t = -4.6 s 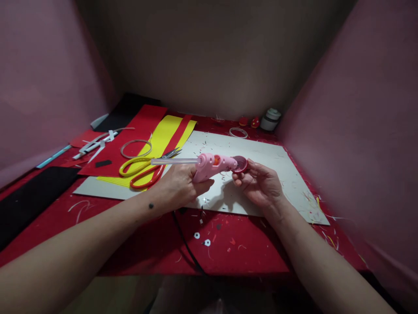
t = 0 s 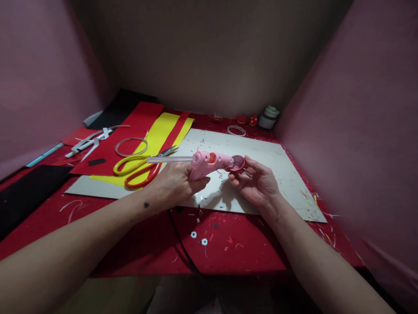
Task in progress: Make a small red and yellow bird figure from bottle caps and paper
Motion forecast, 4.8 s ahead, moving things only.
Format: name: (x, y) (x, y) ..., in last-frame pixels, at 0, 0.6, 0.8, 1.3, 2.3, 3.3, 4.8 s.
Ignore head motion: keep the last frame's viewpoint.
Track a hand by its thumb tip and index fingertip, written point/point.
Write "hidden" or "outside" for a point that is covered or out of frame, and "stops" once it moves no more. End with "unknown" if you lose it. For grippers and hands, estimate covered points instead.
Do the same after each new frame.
left hand: (205, 179)/(205, 180) (206, 180)/(216, 174) (206, 178)/(217, 172) (205, 177)/(224, 158) (211, 176)/(201, 184) (206, 180)/(198, 184) (205, 178)/(220, 165)

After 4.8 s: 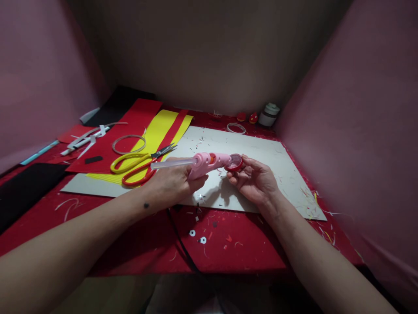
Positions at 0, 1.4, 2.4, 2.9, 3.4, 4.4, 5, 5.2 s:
left hand: (204, 176)/(219, 163) (204, 174)/(222, 156) (207, 175)/(226, 157) (206, 175)/(225, 156) (207, 172)/(213, 159) (208, 178)/(206, 176) stops

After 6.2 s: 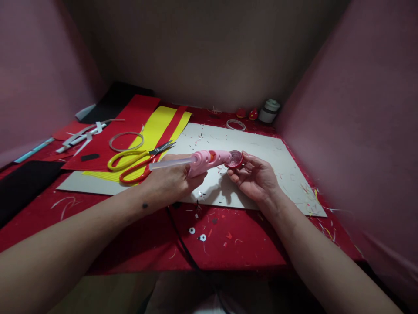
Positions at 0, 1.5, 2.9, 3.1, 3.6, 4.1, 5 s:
left hand: (205, 172)/(226, 156) (205, 169)/(213, 163) unknown

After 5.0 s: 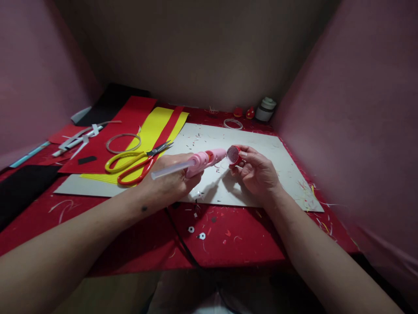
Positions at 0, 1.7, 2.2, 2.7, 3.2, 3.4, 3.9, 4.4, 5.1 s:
pink hot glue gun: (205, 160) (206, 160) (204, 158) (203, 157) (200, 153) (200, 155) stops
left hand: (202, 173)/(214, 159) (203, 174)/(222, 156) (202, 174)/(213, 158) (202, 175)/(199, 174) (205, 174)/(199, 180) (207, 176)/(202, 179) (205, 176)/(196, 179) (204, 172)/(202, 172) (204, 172)/(206, 166)
right hand: (239, 154)/(237, 148) (240, 154)/(239, 145) (240, 154)/(239, 143) (241, 154)/(240, 143) (243, 144)/(235, 150) (239, 146)/(234, 155) (235, 147)/(229, 159) (236, 146)/(229, 159) (237, 146)/(232, 156)

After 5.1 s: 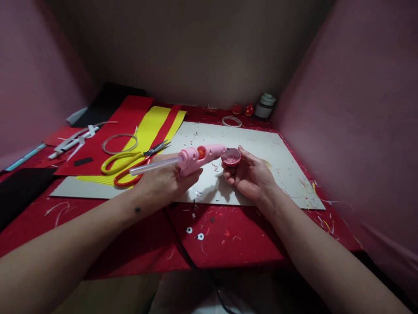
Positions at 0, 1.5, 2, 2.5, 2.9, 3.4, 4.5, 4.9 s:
pink hot glue gun: (199, 157) (193, 152) (192, 151) (213, 152) (238, 174) hidden (308, 180) (308, 180)
red paper-covered bottle cap: (231, 158) (261, 137) (265, 137) stops
left hand: (201, 171)/(203, 165) (197, 168)/(209, 148) (203, 169)/(196, 176) (209, 186)/(215, 174) (214, 200)/(235, 170) (217, 196)/(230, 178) (227, 194)/(231, 177) (225, 211)/(229, 207)
right hand: (235, 144)/(230, 154) (259, 138)/(266, 131) (293, 125)/(293, 123) (218, 191)/(220, 204) (210, 196)/(213, 183) unknown

